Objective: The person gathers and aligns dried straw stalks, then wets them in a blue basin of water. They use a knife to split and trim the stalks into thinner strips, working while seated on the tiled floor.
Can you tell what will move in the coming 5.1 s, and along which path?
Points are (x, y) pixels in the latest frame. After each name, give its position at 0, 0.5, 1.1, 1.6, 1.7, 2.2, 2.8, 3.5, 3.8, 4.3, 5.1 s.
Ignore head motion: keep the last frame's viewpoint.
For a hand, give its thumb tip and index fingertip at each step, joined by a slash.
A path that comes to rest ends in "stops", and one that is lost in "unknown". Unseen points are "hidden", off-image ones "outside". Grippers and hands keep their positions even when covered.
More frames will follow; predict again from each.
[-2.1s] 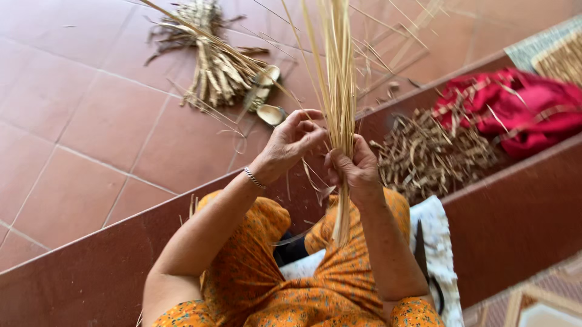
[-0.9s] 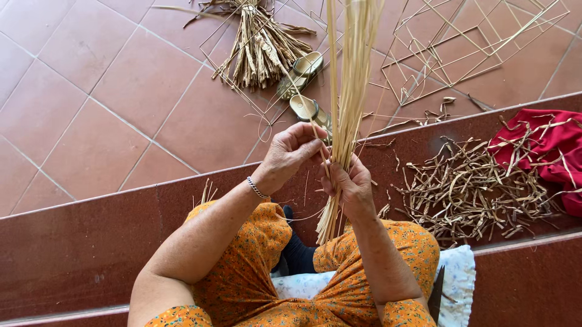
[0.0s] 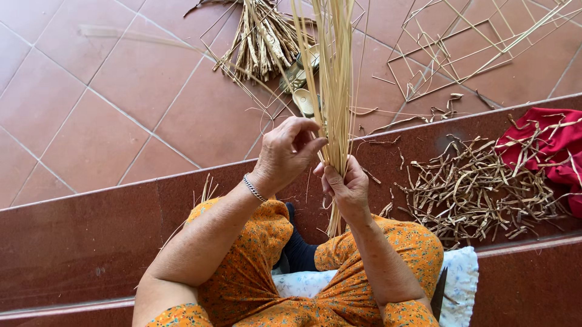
bunch of thin pale straw strips: (336, 95) (345, 102) (305, 114) (266, 118) (261, 118) (247, 116) (220, 85) (242, 105) (253, 111) (201, 89) (69, 176)
left hand: (325, 140)/(316, 128) (317, 134)/(315, 137) (319, 135)/(320, 112) (267, 99)/(279, 101) (259, 96)/(271, 96) (246, 96)/(256, 97) (253, 98)/(267, 95) (226, 96)/(251, 79) (259, 110)/(261, 93) (208, 58)/(222, 51) (50, 181)/(65, 165)
right hand: (329, 167)/(328, 164) (338, 163)/(330, 161) (319, 177)/(314, 170) (342, 165)/(321, 164) (337, 171)/(325, 160) (311, 206)/(316, 152) (307, 176)/(307, 159) (304, 183)/(294, 187) (292, 176)/(286, 184) (223, 146)/(230, 159) (134, 195)/(143, 208)

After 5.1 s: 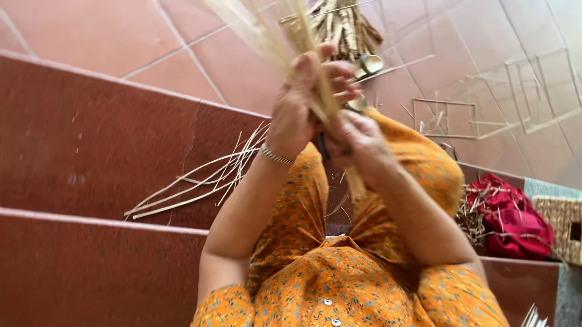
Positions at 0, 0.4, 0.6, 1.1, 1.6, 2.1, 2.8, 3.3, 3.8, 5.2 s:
bunch of thin pale straw strips: (296, 64) (229, 81) (219, 75) outside outside outside hidden hidden hidden hidden
left hand: (298, 60)/(331, 54) (235, 75)/(261, 72) (222, 71)/(252, 60) outside outside outside unknown
right hand: (339, 114)/(334, 130) (350, 175)/(342, 181) (360, 166)/(350, 171) (323, 45)/(321, 47) outside outside outside outside outside unknown

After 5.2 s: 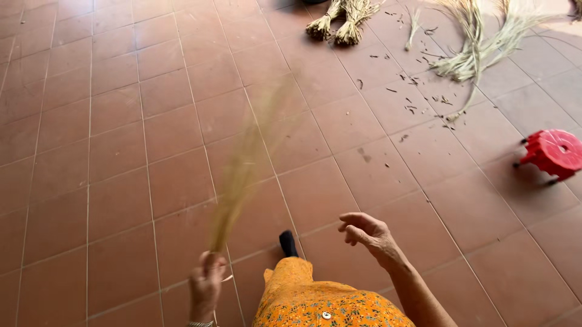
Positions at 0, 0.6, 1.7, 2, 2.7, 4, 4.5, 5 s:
bunch of thin pale straw strips: (241, 173) (149, 1) outside outside outside outside outside outside
left hand: (210, 254)/(222, 265) (185, 49)/(190, 53) outside outside outside outside outside outside
right hand: (352, 227)/(345, 215) (372, 156)/(374, 162) outside outside outside unknown

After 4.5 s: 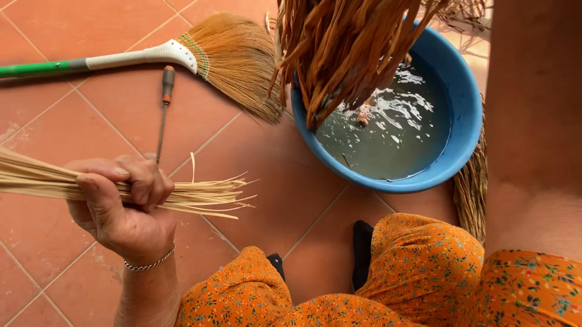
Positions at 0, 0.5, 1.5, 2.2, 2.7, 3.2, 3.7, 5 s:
bunch of thin pale straw strips: (50, 180) (8, 263) (328, 85) (372, 149) (369, 144) (374, 133) (435, 97) (434, 101)
tied bundle of wide brown stalks: hidden (217, 72) (227, 163) stops
left hand: (80, 183)/(120, 181) outside/(26, 253) (327, 91)/(334, 102) (365, 154)/(363, 153) (361, 154)/(363, 143) (334, 164)/(342, 147) (355, 140)/(355, 132) (347, 139)/(342, 129)

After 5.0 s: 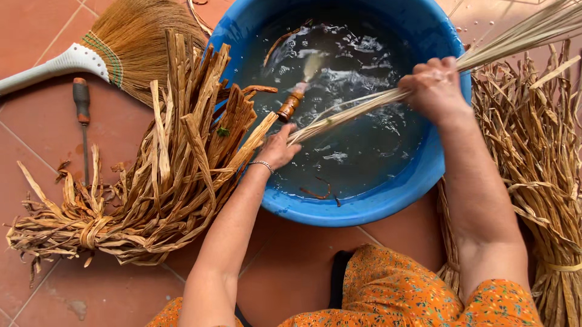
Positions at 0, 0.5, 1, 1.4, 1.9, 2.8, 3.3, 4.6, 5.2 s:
bunch of thin pale straw strips: (405, 91) (423, 60) (346, 39) (411, 58) (408, 60) (404, 55) (418, 61) (310, 159) (300, 157)
left hand: (299, 147)/(294, 133) (335, 147)/(320, 100) (325, 134)/(315, 128) (332, 138)/(322, 133) (341, 148)/(339, 126) (333, 160)/(324, 129) (336, 162)/(330, 155) (243, 223)/(236, 219) (189, 260)/(189, 216)
right hand: (407, 90)/(401, 90) (398, 53)/(394, 65) (363, 92)/(375, 72) (388, 99)/(393, 97) (388, 54)/(380, 49) (388, 46)/(379, 47) (418, 43)/(393, 64) (321, 124)/(319, 124) (357, 89)/(351, 85)

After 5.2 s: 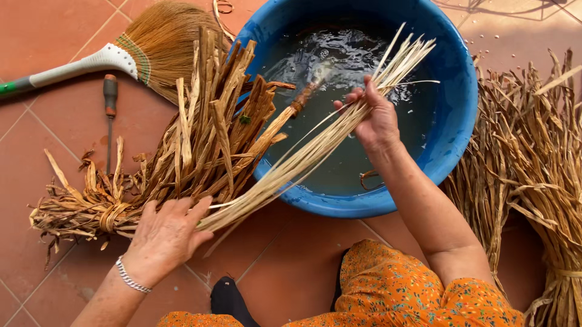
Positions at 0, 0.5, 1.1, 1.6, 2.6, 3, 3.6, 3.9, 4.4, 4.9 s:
bunch of thin pale straw strips: (314, 147) (337, 125) (265, 84) (264, 94) (257, 95) (281, 95) (290, 108) (303, 121) (312, 122) (324, 119)
knife with wooden handle: (312, 86) (312, 86) (312, 86) (334, 89) (351, 105) (342, 109) (341, 121) (341, 134) (340, 142) (345, 141)
left hand: (207, 235)/(209, 194) (314, 176)/(294, 139) (268, 133)/(268, 140) (268, 140)/(268, 145) (272, 143)/(272, 145) (310, 142)/(301, 131) (313, 152)/(307, 146) (319, 177)/(311, 158) (321, 181)/(316, 169) (327, 180)/(319, 175)
right hand: (371, 83)/(365, 79) (383, 70)/(365, 68) (303, 97)/(309, 92) (329, 100)/(326, 97) (350, 112)/(349, 121) (326, 131)/(326, 125) (344, 122)/(333, 124) (345, 121)/(347, 117) (367, 94)/(368, 100) (374, 98)/(378, 104)

